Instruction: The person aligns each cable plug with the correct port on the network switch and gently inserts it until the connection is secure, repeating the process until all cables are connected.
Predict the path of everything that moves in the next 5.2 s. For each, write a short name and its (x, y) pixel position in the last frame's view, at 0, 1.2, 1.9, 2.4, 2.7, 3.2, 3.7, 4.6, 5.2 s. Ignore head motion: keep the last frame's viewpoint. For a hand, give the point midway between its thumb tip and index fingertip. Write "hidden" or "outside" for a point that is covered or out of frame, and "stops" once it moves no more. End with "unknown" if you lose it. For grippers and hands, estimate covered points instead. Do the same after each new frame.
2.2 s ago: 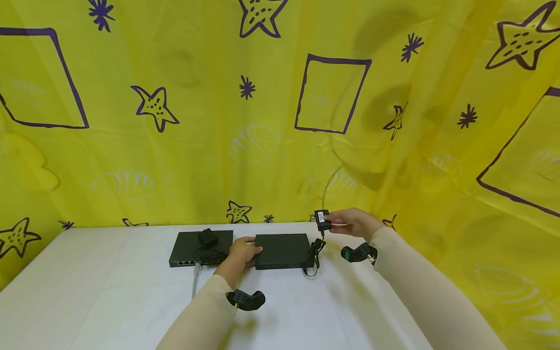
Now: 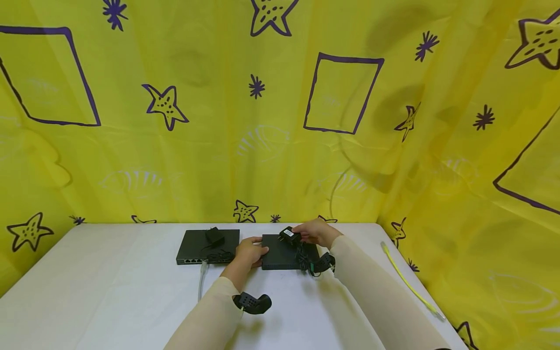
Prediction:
black power adapter with white label and bundled cord: (290, 237) (289, 240) (289, 240) (290, 241) (290, 241) (291, 245) (293, 251) (293, 262) (291, 268)
black network switch: (288, 253) (288, 253) (288, 253) (288, 253) (289, 253) (290, 257) (292, 263) (292, 277) (291, 283)
left hand: (268, 246) (268, 246) (268, 246) (268, 246) (268, 246) (269, 249) (269, 255) (268, 269) (266, 274)
right hand: (297, 232) (296, 236) (300, 233) (315, 236) (316, 240) (315, 244) (319, 248) (321, 260) (319, 266)

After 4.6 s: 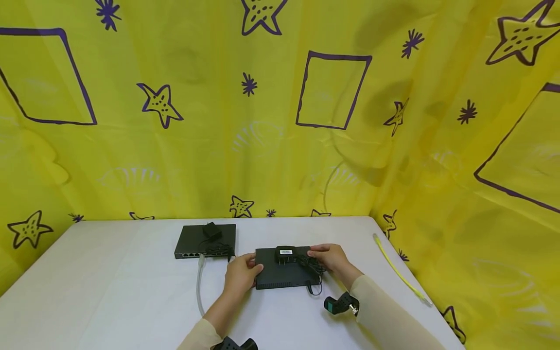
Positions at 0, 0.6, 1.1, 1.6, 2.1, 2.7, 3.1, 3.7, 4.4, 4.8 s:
left hand: (263, 261) (261, 266) (262, 275) (262, 275) (262, 275) (262, 274) (261, 271) (261, 265) (262, 258) (263, 259)
right hand: (314, 253) (313, 258) (313, 256) (313, 256) (313, 256) (313, 256) (314, 256) (315, 259) (319, 268) (310, 257)

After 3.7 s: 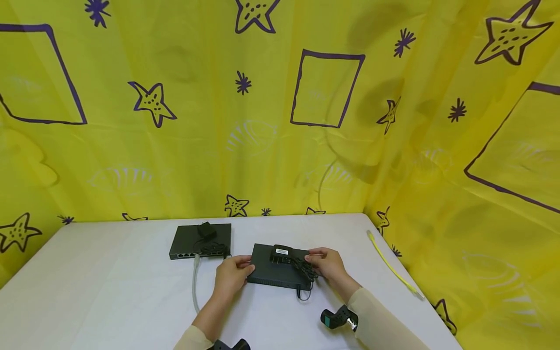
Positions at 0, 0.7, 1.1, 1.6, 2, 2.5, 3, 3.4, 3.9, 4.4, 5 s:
left hand: (257, 264) (258, 257) (259, 257) (256, 264) (259, 268) (259, 263) (258, 256) (260, 252) (263, 248) (264, 245) (266, 258)
right hand: (311, 257) (315, 265) (305, 255) (304, 258) (304, 258) (306, 260) (307, 265) (307, 270) (304, 273) (301, 277) (301, 276)

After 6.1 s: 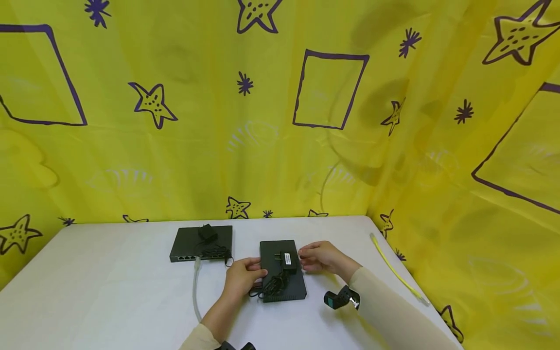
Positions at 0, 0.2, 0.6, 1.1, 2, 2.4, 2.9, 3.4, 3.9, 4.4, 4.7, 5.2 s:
left hand: (268, 268) (268, 268) (268, 268) (269, 264) (255, 283) (254, 279) (252, 270) (252, 270) (248, 269) (252, 284) (258, 288) (271, 294)

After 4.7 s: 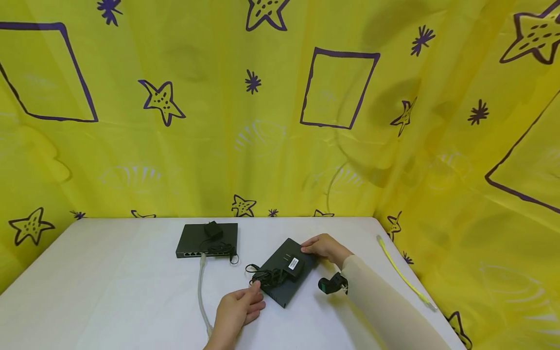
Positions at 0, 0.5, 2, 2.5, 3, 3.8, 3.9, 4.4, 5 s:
black power adapter with white label and bundled cord: (293, 267) (293, 267) (289, 265) (287, 266) (288, 264) (289, 259) stops
black network switch: (285, 272) (284, 271) (289, 268) (288, 268) (288, 266) (289, 261) stops
left hand: (262, 287) (275, 293) (263, 272) (262, 263) (265, 263) (267, 260) stops
right hand: (305, 251) (303, 250) (316, 263) (318, 269) (319, 267) (318, 260) (318, 259) (322, 253) (379, 231)

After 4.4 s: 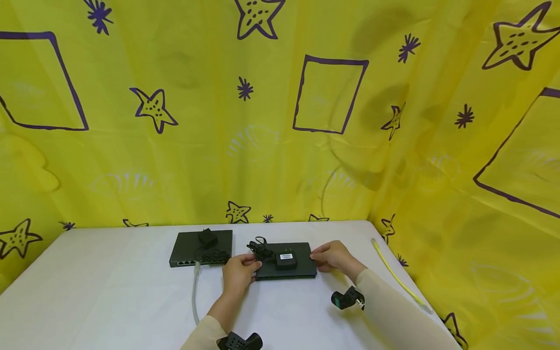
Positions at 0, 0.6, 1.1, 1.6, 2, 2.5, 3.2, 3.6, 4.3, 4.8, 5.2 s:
yellow ethernet cable: (397, 279) (397, 279) (384, 261) (383, 261) (380, 264) (374, 279) (370, 298) (363, 309) (347, 319) (338, 322) (333, 323)
right hand: (317, 257) (373, 234) (380, 243) (378, 245) (372, 247) (364, 253) (351, 266) (341, 273) (328, 283) (322, 287) (317, 286)

